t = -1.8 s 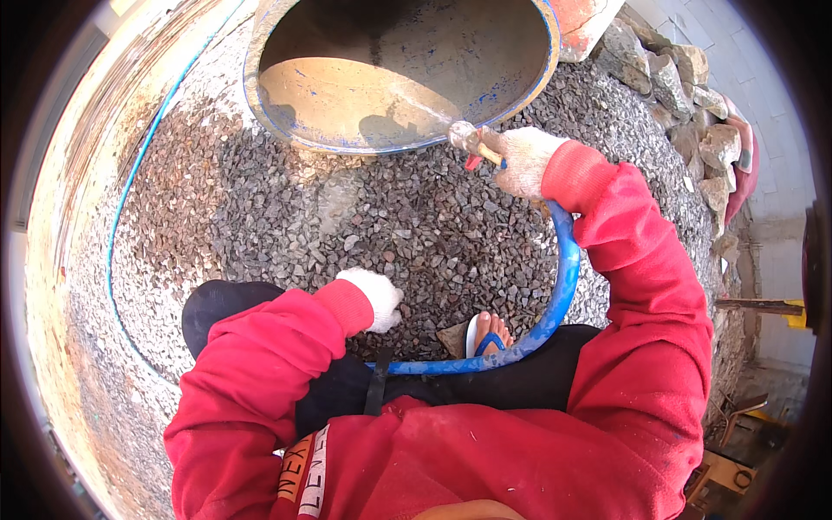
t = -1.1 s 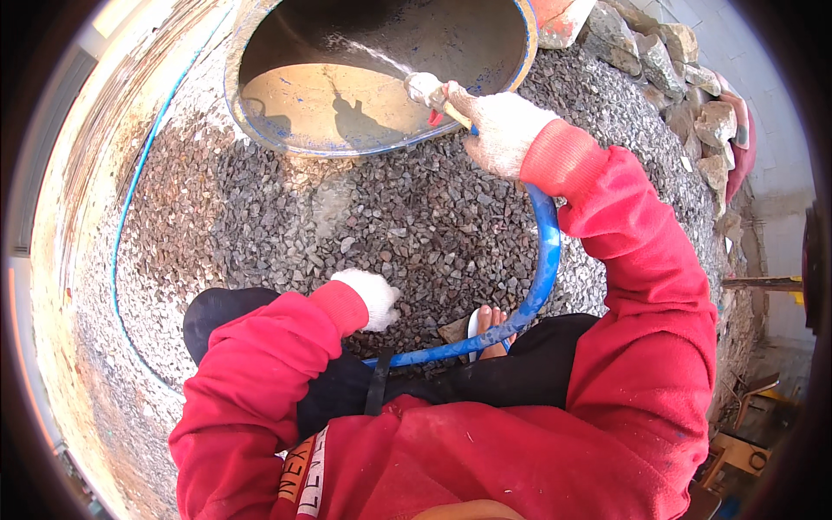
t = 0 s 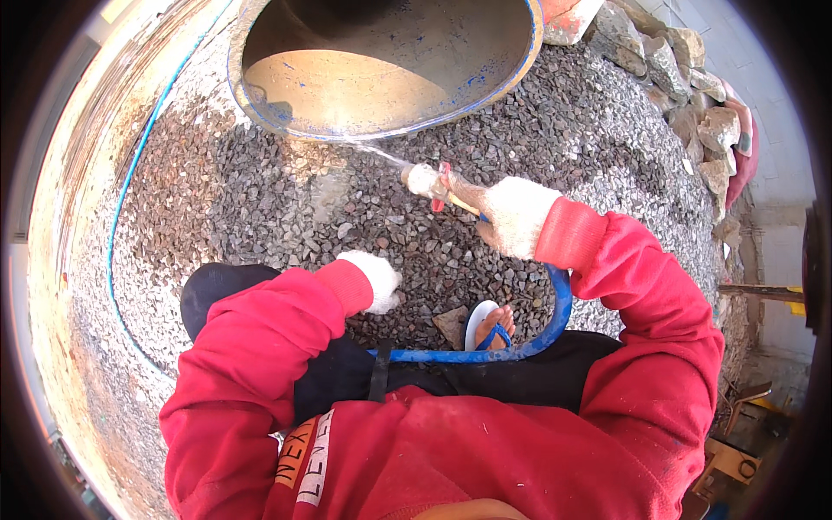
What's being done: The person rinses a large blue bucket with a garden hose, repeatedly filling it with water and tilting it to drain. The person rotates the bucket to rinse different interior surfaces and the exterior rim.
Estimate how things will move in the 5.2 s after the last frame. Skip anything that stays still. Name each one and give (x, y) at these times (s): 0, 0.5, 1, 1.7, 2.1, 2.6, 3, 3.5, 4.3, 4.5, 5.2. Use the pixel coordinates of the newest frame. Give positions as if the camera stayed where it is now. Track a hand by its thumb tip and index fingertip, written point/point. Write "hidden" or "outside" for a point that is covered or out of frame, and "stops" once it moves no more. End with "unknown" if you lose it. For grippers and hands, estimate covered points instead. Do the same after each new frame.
large cement-stained blue bucket: (385, 57) (385, 57) (385, 57) (385, 57) (385, 57) (419, 28) (399, 85) (364, 48) (287, 33) (268, 27) (373, 25)
blue garden hose with valve nozzle: (452, 196) (411, 187) (481, 106) (534, 174) (493, 181) (582, 181) stops
left hand: (391, 300)/(381, 290) (394, 298)/(386, 284) (392, 293)/(385, 280) (394, 299)/(388, 285) (393, 293)/(387, 279) outside outside (425, 301)/(427, 278) (389, 354)/(398, 328) (372, 358)/(376, 333) (282, 65)/(262, 58)
right hand: (490, 223)/(467, 192) (465, 225)/(429, 179) (520, 170)/(512, 82) (545, 210)/(542, 151) (508, 213)/(490, 166) (534, 54)/outside (432, 36)/outside (496, 295)/(481, 265) (466, 341)/(443, 335) (461, 341)/(438, 337) (509, 124)/(524, 90)

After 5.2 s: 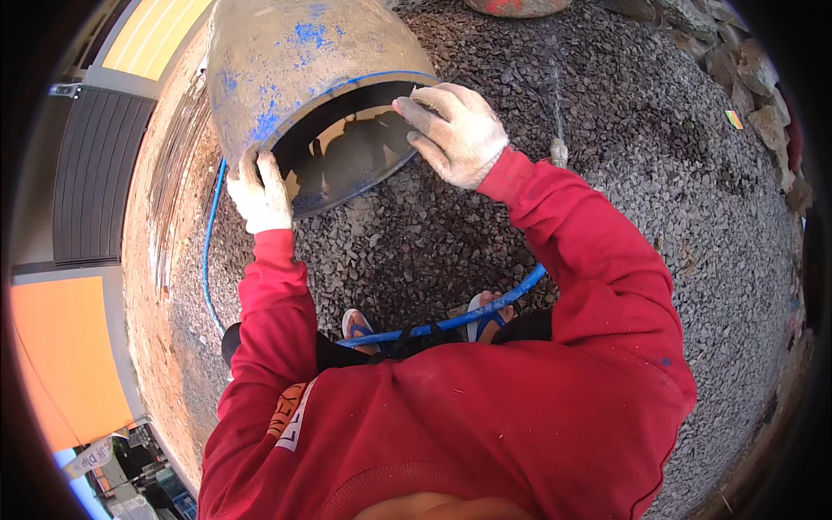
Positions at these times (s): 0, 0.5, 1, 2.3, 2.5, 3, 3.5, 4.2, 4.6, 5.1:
large cement-stained blue bucket: (318, 91) (330, 74) (341, 62) (341, 59) (339, 61) (338, 64) (334, 66) stops
blue garden hose with valve nozzle: (559, 156) (559, 167) (433, 146) (396, 95) (397, 97) (383, 91) (387, 96) (362, 103) (396, 85) (367, 106)
left hand: (262, 152)/(253, 146) (250, 83)/(229, 76) (271, 61)/(257, 41) (269, 61)/(253, 39) (269, 62)/(251, 39) (269, 63)/(245, 39) (267, 64)/(244, 39) stops
right hand: (426, 142)/(414, 111) (556, 202)/(573, 171) (459, 160)/(449, 146) (414, 111)/(413, 105) (417, 112)/(403, 99) (402, 103)/(383, 89) (405, 109)/(385, 96) (390, 122)/(374, 106) (404, 107)/(401, 93) (371, 105)/(376, 108)

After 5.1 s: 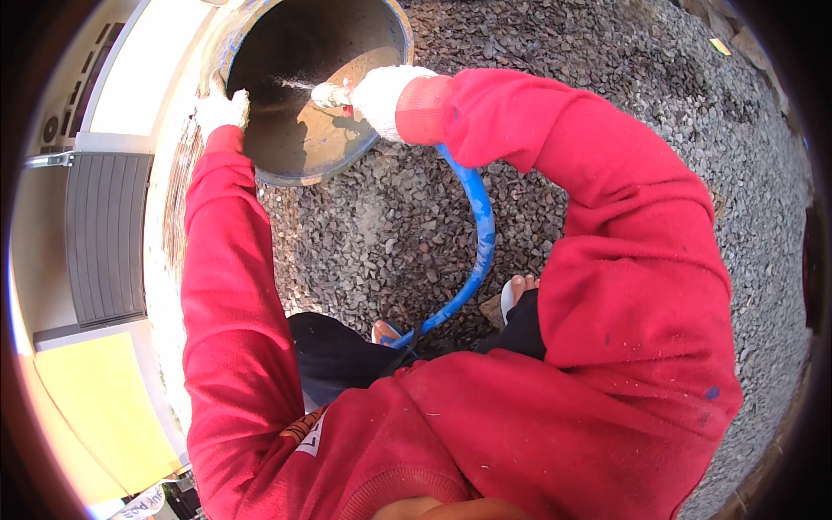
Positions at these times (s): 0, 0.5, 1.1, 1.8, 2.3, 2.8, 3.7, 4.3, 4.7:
large cement-stained blue bucket: (309, 81) (307, 85) (315, 79) (328, 83) (330, 81) (337, 75) (329, 68) (344, 88) (345, 62)
blue garden hose with valve nozzle: (343, 96) (337, 75) (378, 114) (543, 92) (581, 106) (581, 106) (581, 106) (584, 118) (603, 142)
left hand: (239, 91)/(209, 70) (241, 91)/(209, 72) (257, 42)/(244, 6) (251, 32)/(244, 7) (278, 66)/(262, 39) (427, 204)/(438, 156) (434, 217)/(468, 183) (464, 225)/(497, 200) (360, 145)/(404, 93)
right hand: (349, 98)/(357, 102) (351, 96)/(348, 90) (390, 122)/(390, 123) (544, 116)/(534, 93) (310, 2)/outside (469, 128)/(452, 108) (527, 149)/(522, 116) (584, 150)/(597, 116) (599, 170)/(608, 130)

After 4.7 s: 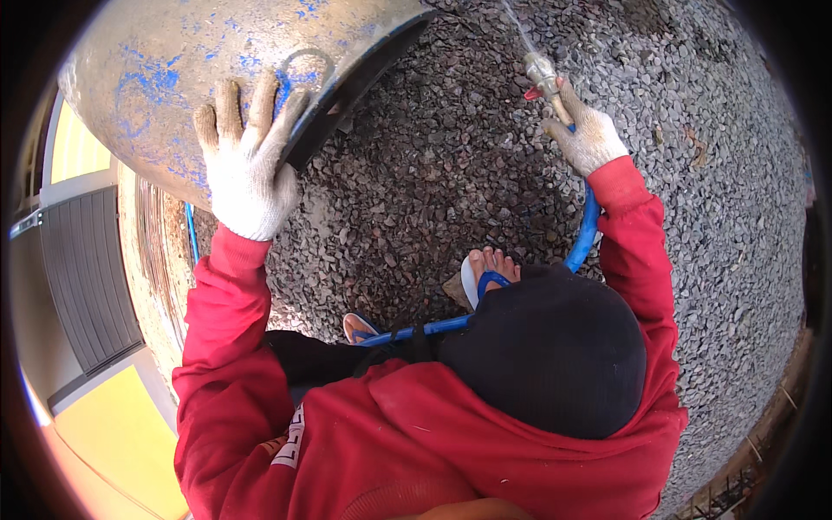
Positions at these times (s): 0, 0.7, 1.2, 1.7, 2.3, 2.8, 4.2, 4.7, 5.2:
large cement-stained blue bucket: (227, 78) (235, 68) (199, 86) (188, 97) (200, 111) (170, 132) (165, 164) (160, 157) (161, 155)
blue garden hose with valve nozzle: (553, 94) (379, 96) (288, 68) (219, 177) (215, 142) (116, 117) (87, 228) (56, 180) (64, 199)
left hand: (268, 157)/(297, 92) (174, 102)/(146, 76) (196, 123)/(153, 113) (184, 127)/(162, 103) (171, 180)/(145, 170) (171, 164)/(136, 163) (188, 181)/(176, 196) (187, 155)/(161, 156) (190, 149)/(164, 153)
right hand: (553, 125)/(559, 78) (414, 109)/(399, 98) (326, 77)/(323, 62) (241, 192)/(241, 147) (242, 148)/(234, 125) (116, 144)/(120, 98) (72, 273)/(84, 235) (50, 226)/(57, 190) (54, 265)/(66, 209)

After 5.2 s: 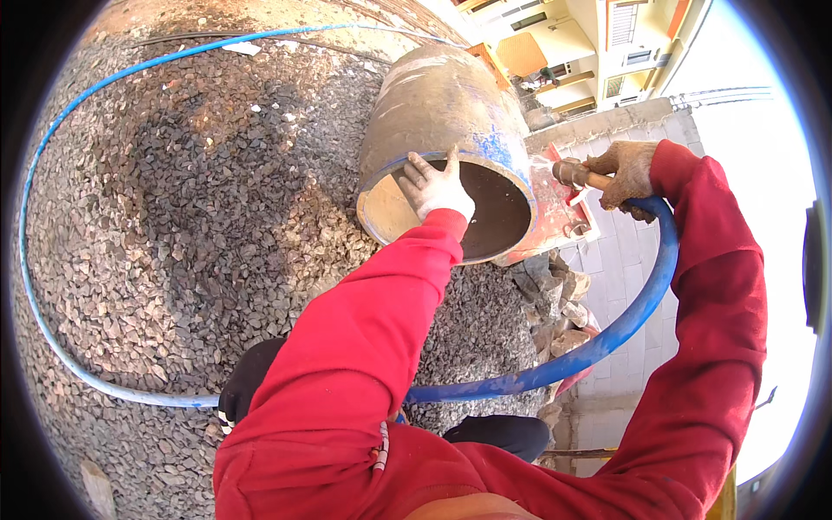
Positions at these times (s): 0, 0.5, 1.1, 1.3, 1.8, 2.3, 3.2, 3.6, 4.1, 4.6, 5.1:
large cement-stained blue bucket: (445, 146) (437, 144) (432, 147) (429, 149) (435, 158) (437, 160) (439, 164) (436, 156) (438, 156) (434, 154) (429, 154)
blue garden hose with valve nozzle: (585, 177) (554, 150) (505, 140) (480, 140) (467, 121) (454, 148) (478, 114) (504, 86) (530, 79) (538, 83) (500, 64)
left hand: (451, 199)/(442, 146) (456, 202)/(426, 151) (473, 208)/(445, 160) (482, 210)/(457, 165) (494, 207)/(482, 175) unknown
right hand: (614, 206)/(581, 170) (592, 170)/(556, 138) (544, 150)/(518, 135) (520, 147)/(490, 132) (499, 129)/(466, 123) (492, 146)/(458, 140) (501, 128)/(491, 121) (527, 105)/(508, 93) (545, 102)/(539, 87) (556, 101)/(556, 92) (521, 82)/(513, 68)

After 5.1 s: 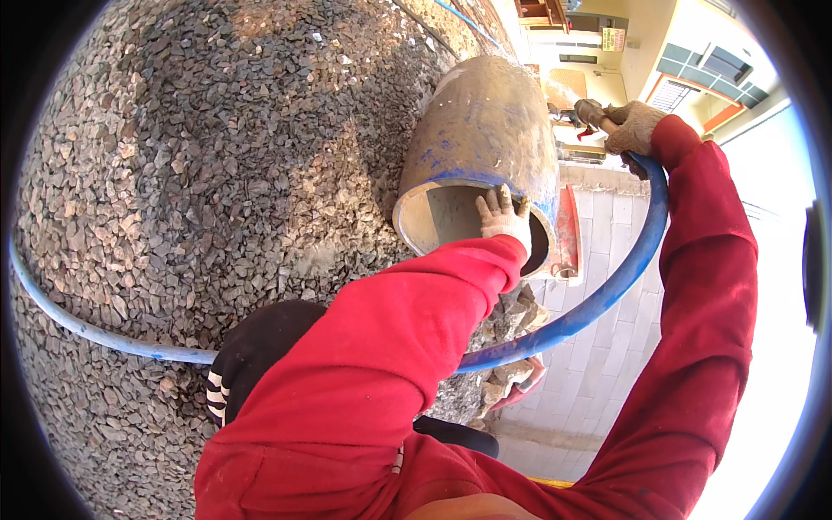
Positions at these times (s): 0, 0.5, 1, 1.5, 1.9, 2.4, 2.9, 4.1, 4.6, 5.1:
large cement-stained blue bucket: (478, 159) (480, 164) (478, 169) (470, 166) (465, 165) (469, 169) (460, 164) (512, 181) stops
blue garden hose with valve nozzle: (599, 120) (567, 116) (553, 120) (506, 186) (495, 175) (498, 139) (464, 196) (578, 289) (606, 279) (614, 260)
left hand: (515, 226)/(523, 196) (523, 247)/(526, 201) (528, 245)/(532, 212) (530, 247)/(536, 213) (534, 246)/(538, 214) (538, 244)/(540, 216) (532, 237)/(530, 210) (455, 197)/(477, 136) (436, 177)/(455, 115) (438, 181)/(467, 119)
right hand: (613, 147)/(604, 127) (588, 138)/(572, 115) (563, 135)/(557, 123) (540, 194)/(508, 173) (522, 184)/(493, 167) (508, 147)/(520, 146) (478, 201)/(475, 192) (583, 317)/(578, 288) (599, 305)/(598, 275) (614, 290)/(610, 261)

